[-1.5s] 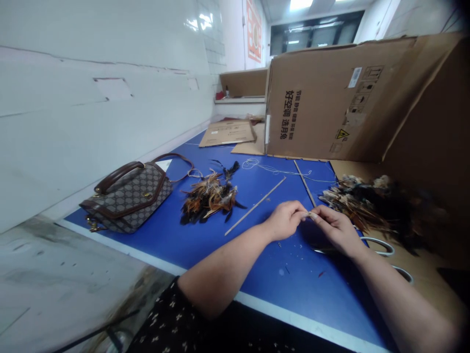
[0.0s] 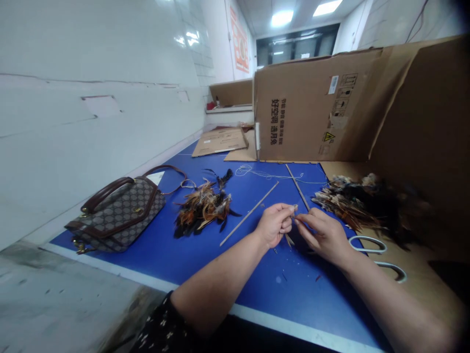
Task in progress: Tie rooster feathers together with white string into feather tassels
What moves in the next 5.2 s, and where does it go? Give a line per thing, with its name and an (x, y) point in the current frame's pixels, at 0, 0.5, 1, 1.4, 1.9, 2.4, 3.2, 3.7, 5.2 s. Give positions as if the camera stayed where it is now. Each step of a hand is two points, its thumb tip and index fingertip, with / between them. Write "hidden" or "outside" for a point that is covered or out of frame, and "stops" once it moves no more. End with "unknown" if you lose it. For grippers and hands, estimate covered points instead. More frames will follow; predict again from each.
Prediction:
small brown feather tassel: (289, 228) (293, 237) (297, 239) (288, 254) (289, 257) (287, 234) (287, 235) (294, 226) (298, 223)
left hand: (297, 209)/(293, 211) (309, 222)/(304, 219) (312, 234)/(306, 231) (316, 250)/(305, 250) (314, 253)/(305, 252) (305, 226)/(300, 228) (304, 216)/(300, 218) (303, 215)/(301, 216) (306, 219)/(300, 218)
right hand: (300, 225)/(295, 223) (309, 213)/(309, 218) (312, 214)/(308, 216) (312, 222)/(307, 225) (299, 223)/(295, 226) (305, 221)/(305, 224) (304, 218)/(304, 216) (304, 218)/(305, 216) (308, 214)/(307, 218)

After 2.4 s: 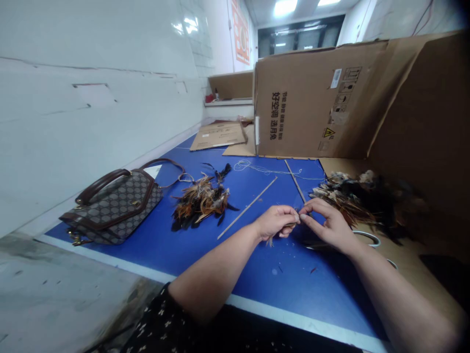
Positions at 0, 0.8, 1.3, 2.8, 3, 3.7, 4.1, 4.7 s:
small brown feather tassel: (285, 227) (285, 229) (292, 220) (296, 217) (297, 219) (292, 219) stops
left hand: (303, 220)/(297, 222) (302, 210)/(297, 212) (301, 210)/(299, 210) (304, 213)/(298, 212) (305, 215)/(298, 214) (302, 212)/(298, 215) (298, 209)/(294, 211) (297, 205)/(292, 208)
right hand: (302, 215)/(303, 219) (302, 212)/(301, 211) (302, 212)/(303, 211) (306, 208)/(305, 213) (306, 206)/(304, 205) (303, 214)/(300, 215) stops

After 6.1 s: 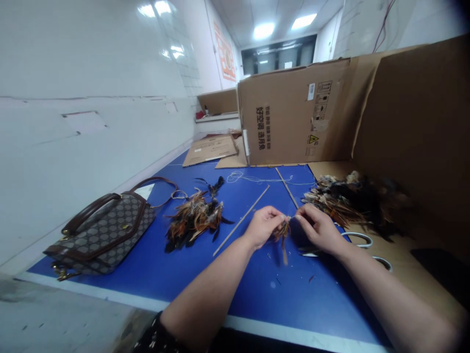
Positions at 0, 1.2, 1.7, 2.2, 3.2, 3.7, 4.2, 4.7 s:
small brown feather tassel: (283, 232) (291, 238) (288, 245) (289, 242) (284, 248) (287, 237) stops
short white tying string: (292, 218) (293, 217) (295, 220) (293, 225) (293, 230) (290, 224) (291, 223) hidden
left hand: (287, 216)/(282, 217) (290, 219)/(284, 216) (293, 227)/(287, 223) (292, 226)/(288, 223) (296, 233)/(288, 230) (288, 220)/(282, 220) (287, 217)/(280, 218) (291, 221)/(287, 222)
right hand: (298, 217)/(299, 222) (298, 219)/(298, 220) (306, 214)/(303, 214) (298, 227)/(299, 230) (295, 226)/(298, 231) (296, 227)/(295, 231) (297, 224)/(294, 228) (294, 218)/(293, 221)

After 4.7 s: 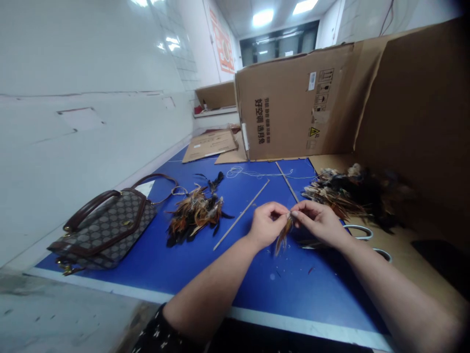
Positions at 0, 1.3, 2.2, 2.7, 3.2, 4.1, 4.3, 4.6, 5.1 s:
small brown feather tassel: (286, 228) (290, 222) (285, 225) (279, 222) (277, 220) (275, 224) (259, 210) (256, 211) (260, 210)
silver scissors: (342, 244) (342, 244) (342, 244) (342, 244) (342, 244) (342, 244) (342, 244) (342, 244) (325, 240)
left hand: (290, 215)/(287, 217) (288, 214)/(289, 216) (287, 207)/(286, 208) (286, 206)/(285, 207) (284, 205)/(282, 208) (281, 202)/(279, 207) (266, 193)/(262, 198) (264, 194)/(260, 199) (264, 194)/(263, 196)
right hand: (293, 212)/(293, 215) (298, 207)/(300, 213) (298, 210)/(296, 209) (287, 216)/(283, 207) (287, 217)/(287, 224) (290, 217)/(284, 215) (323, 215)/(322, 201) (341, 233)/(343, 223) (323, 251)/(329, 250)

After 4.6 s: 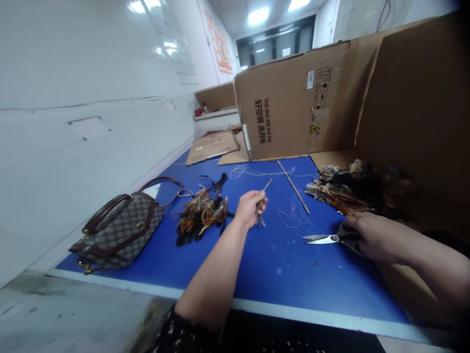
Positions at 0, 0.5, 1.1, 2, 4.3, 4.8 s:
small brown feather tassel: (260, 209) (264, 208) (269, 208) (275, 215) (266, 211) (259, 202)
silver scissors: (344, 238) (327, 234) (294, 231) (297, 231) (344, 247) (349, 250)
left hand: (267, 193)/(264, 197) (267, 192)/(267, 194) (270, 193)/(270, 195) (279, 200)/(278, 202) (268, 195)/(268, 197) (265, 186)/(263, 190)
right hand: (343, 228)/(345, 218) (326, 245)/(332, 244) (285, 232)/(292, 243) (288, 227)/(290, 241) (340, 237)/(340, 226) (288, 219)/(284, 218)

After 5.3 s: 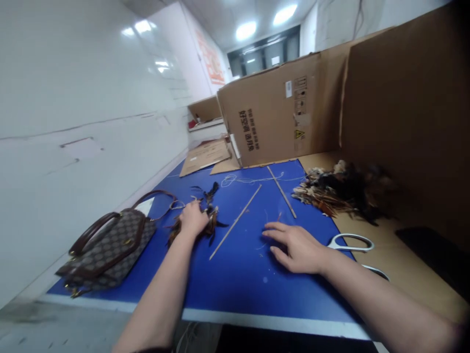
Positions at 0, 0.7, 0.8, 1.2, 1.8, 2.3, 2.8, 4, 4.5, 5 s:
bunch of loose rooster feathers: hidden (323, 195) (322, 195) (311, 198) (265, 226) (270, 218) (267, 222) (273, 216) stops
left hand: (206, 211)/(201, 203) (268, 216)/(274, 211) (268, 221)/(275, 214) (266, 216)/(270, 215) (261, 212)/(263, 206) (256, 210)/(257, 204) (263, 212)/(264, 211) unknown
right hand: (274, 247)/(261, 235) (319, 198)/(325, 197) (320, 198)/(324, 200) (303, 190)/(308, 195) (263, 220)/(268, 228) (268, 216)/(271, 224) (266, 222)/(267, 226) (270, 216)/(271, 219) (270, 216)/(273, 219) (271, 215)/(275, 218)

